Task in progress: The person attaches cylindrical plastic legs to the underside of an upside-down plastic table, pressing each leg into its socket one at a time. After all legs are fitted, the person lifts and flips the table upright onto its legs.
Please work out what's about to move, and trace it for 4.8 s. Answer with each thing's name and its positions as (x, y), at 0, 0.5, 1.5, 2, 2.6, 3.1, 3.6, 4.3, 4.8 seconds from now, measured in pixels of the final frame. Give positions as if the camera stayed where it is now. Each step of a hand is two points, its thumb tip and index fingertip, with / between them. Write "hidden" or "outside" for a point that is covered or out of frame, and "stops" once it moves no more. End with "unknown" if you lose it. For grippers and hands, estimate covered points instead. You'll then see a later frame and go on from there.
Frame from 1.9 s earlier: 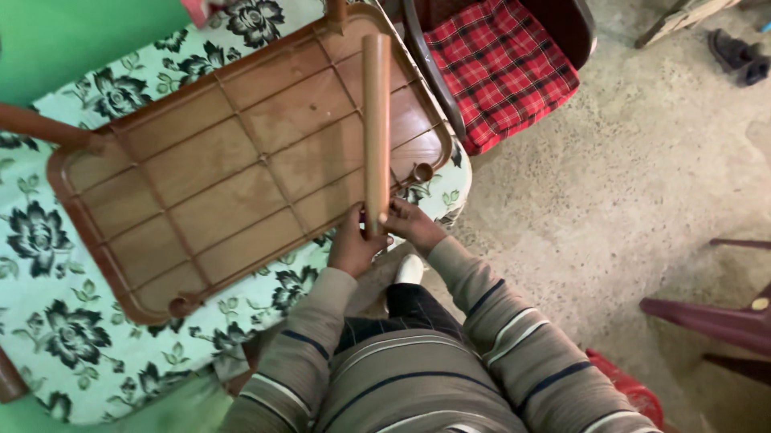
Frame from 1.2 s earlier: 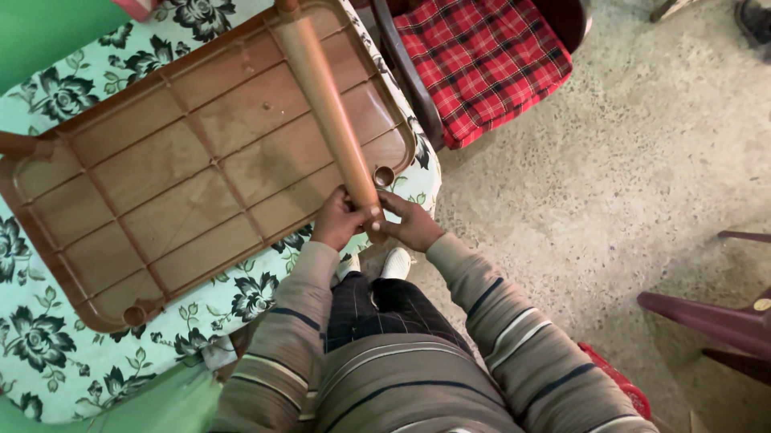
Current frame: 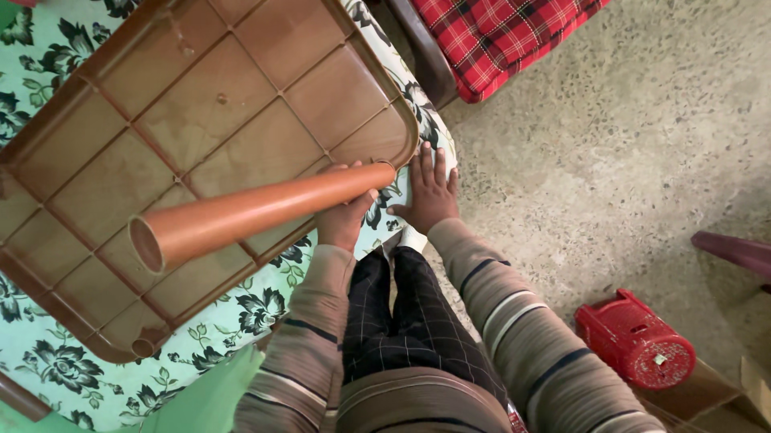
brown cylindrical plastic table leg: (265, 209) (279, 212) (342, 223) (347, 213) (361, 215) (369, 220) (373, 213) (378, 223) (390, 229)
left hand: (375, 194)/(348, 168) (381, 193)/(356, 167) (389, 192)/(367, 165) (379, 180)/(376, 161) (367, 158)/(380, 162) (374, 186)/(382, 171) (380, 178)/(381, 167) (367, 170)/(381, 174) (380, 202)/(378, 176)
right hand: (389, 214)/(419, 150) (387, 214)/(418, 153) (387, 211)/(413, 155) (386, 215)/(412, 159) (397, 204)/(414, 158) (408, 196)/(413, 155) (408, 195)/(413, 154) (408, 185)/(410, 158) (402, 188)/(412, 156)

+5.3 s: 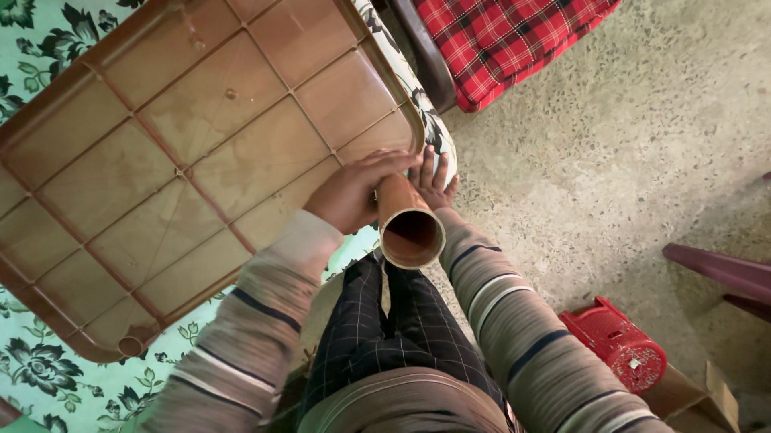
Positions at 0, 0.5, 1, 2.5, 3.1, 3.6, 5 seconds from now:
brown cylindrical plastic table leg: (406, 219) (408, 226) (417, 218) (414, 197) stops
left hand: (402, 203)/(411, 160) (405, 206)/(409, 177) (407, 198)/(405, 172) (292, 386)/(174, 155) outside/(354, 343) outside (305, 261)/(280, 233)
right hand: (403, 189)/(416, 160) (408, 186)/(419, 158) (397, 192)/(412, 162) (375, 203)/(381, 174) (377, 208)/(387, 186) (372, 210)/(397, 176) (311, 236)/(303, 209)

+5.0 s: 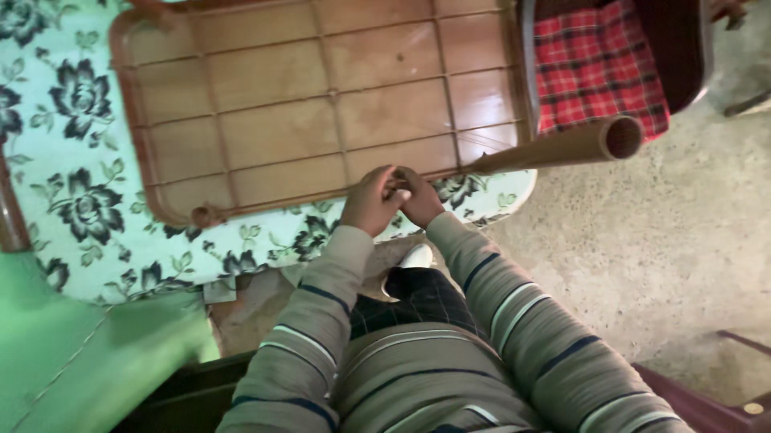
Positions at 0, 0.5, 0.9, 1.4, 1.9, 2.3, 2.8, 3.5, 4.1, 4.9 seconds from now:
brown cylindrical plastic table leg: (8, 210) (8, 210) (8, 210) (8, 210) (8, 210) (8, 210) (8, 210) (8, 210) outside outside
left hand: (404, 197)/(390, 167) (278, 230)/(268, 206) (207, 248)/(198, 228) (185, 241)/(166, 214) (174, 250)/(151, 226) (136, 245)/(111, 222) (75, 254)/(49, 235) (64, 259)/(66, 255) (62, 260)/(63, 257) (46, 263)/(44, 260)
right hand: (393, 193)/(394, 170) (279, 230)/(279, 194) (208, 250)/(191, 223) (177, 241)/(153, 203) (159, 257)/(146, 214) (129, 253)/(106, 211) (69, 263)/(42, 224) (58, 285)/(39, 244) (57, 276)/(35, 234) (9, 241)/(31, 226)

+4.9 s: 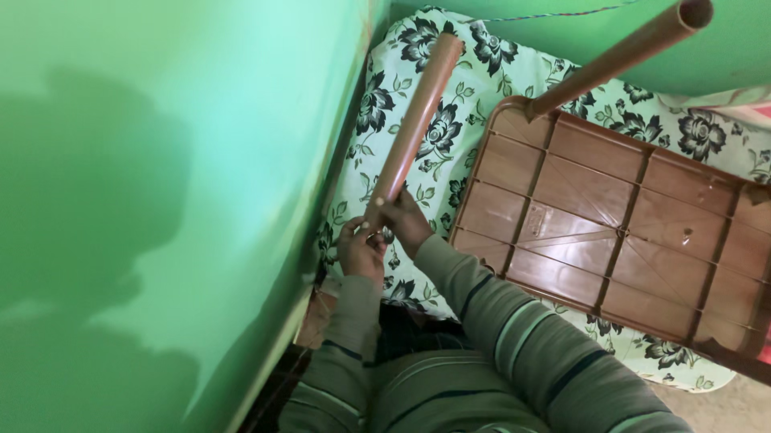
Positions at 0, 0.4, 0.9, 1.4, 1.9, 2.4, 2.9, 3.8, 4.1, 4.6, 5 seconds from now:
brown cylindrical plastic table leg: (413, 132) (460, 151) (500, 173) (540, 185) (550, 197) (572, 223) (543, 227) (529, 250) (524, 246) (520, 255) (511, 256)
left hand: (367, 223)/(362, 217) (413, 258)/(411, 249) (472, 297)/(470, 283) (506, 316)/(495, 289) (500, 315)/(494, 287) (500, 316)/(504, 292) (514, 306)/(510, 281) (537, 316)/(531, 279) (537, 315)/(536, 284) (545, 331)/(543, 298) (551, 333)/(544, 307)
right hand: (380, 200)/(380, 189) (427, 244)/(436, 222) (493, 298)/(498, 270) (519, 321)/(526, 277) (521, 319)/(534, 275) (526, 322)/(546, 283) (522, 315)/(532, 282) (510, 310)/(520, 281) (510, 309)/(523, 278) (511, 334)/(514, 326) (515, 326)/(516, 325)

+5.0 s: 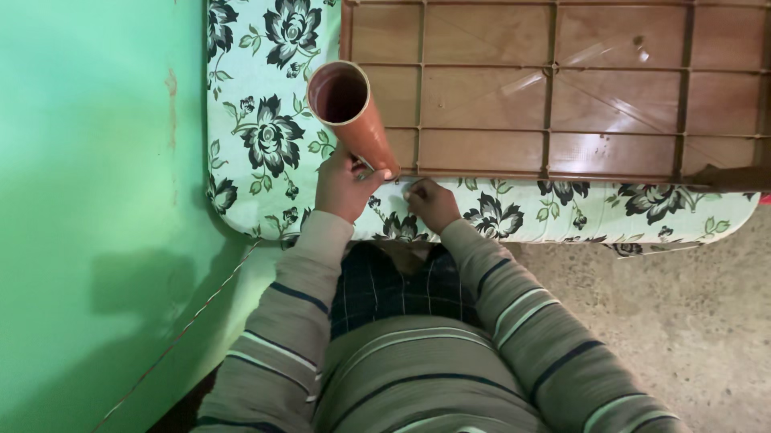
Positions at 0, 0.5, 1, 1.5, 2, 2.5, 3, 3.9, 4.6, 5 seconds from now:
brown cylindrical plastic table leg: (354, 118) (341, 142) (338, 145) (347, 144) (348, 141) (359, 149) (365, 140) (360, 150) (362, 148) (366, 153)
left hand: (387, 173)/(372, 149) (388, 182)/(382, 170) (389, 180)/(382, 172) (397, 178)/(387, 169) (387, 188)/(385, 156) (396, 186)/(385, 169) (387, 190)/(382, 171) (396, 183)/(385, 168) (392, 189)/(388, 148) (397, 184)/(377, 145)

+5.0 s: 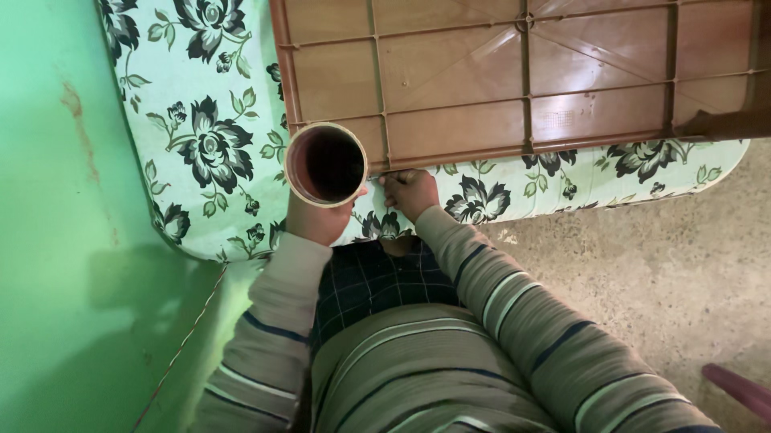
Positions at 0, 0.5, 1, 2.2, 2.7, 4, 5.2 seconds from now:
brown cylindrical plastic table leg: (730, 125) (730, 125) (730, 125) (730, 125) (730, 125) (730, 125) outside
brown cylindrical plastic table leg: (328, 165) (327, 149) (327, 156) (326, 140) (326, 140) (326, 140) (271, 144)
brown plastic table top: (525, 48) (525, 48) (525, 48) (525, 48) (525, 48) outside outside
left hand: (369, 188)/(340, 149) (353, 192)/(347, 166) (363, 190)/(352, 167) (471, 191)/(474, 151) (515, 165)/(517, 123) (522, 129)/(530, 97) (535, 127)/(550, 92)
right hand: (381, 181)/(382, 187) (382, 182)/(382, 185) (381, 178)/(384, 189) (497, 134)/(491, 139) (533, 116)/(520, 127) (544, 113)/(538, 111) (590, 120)/(575, 103)

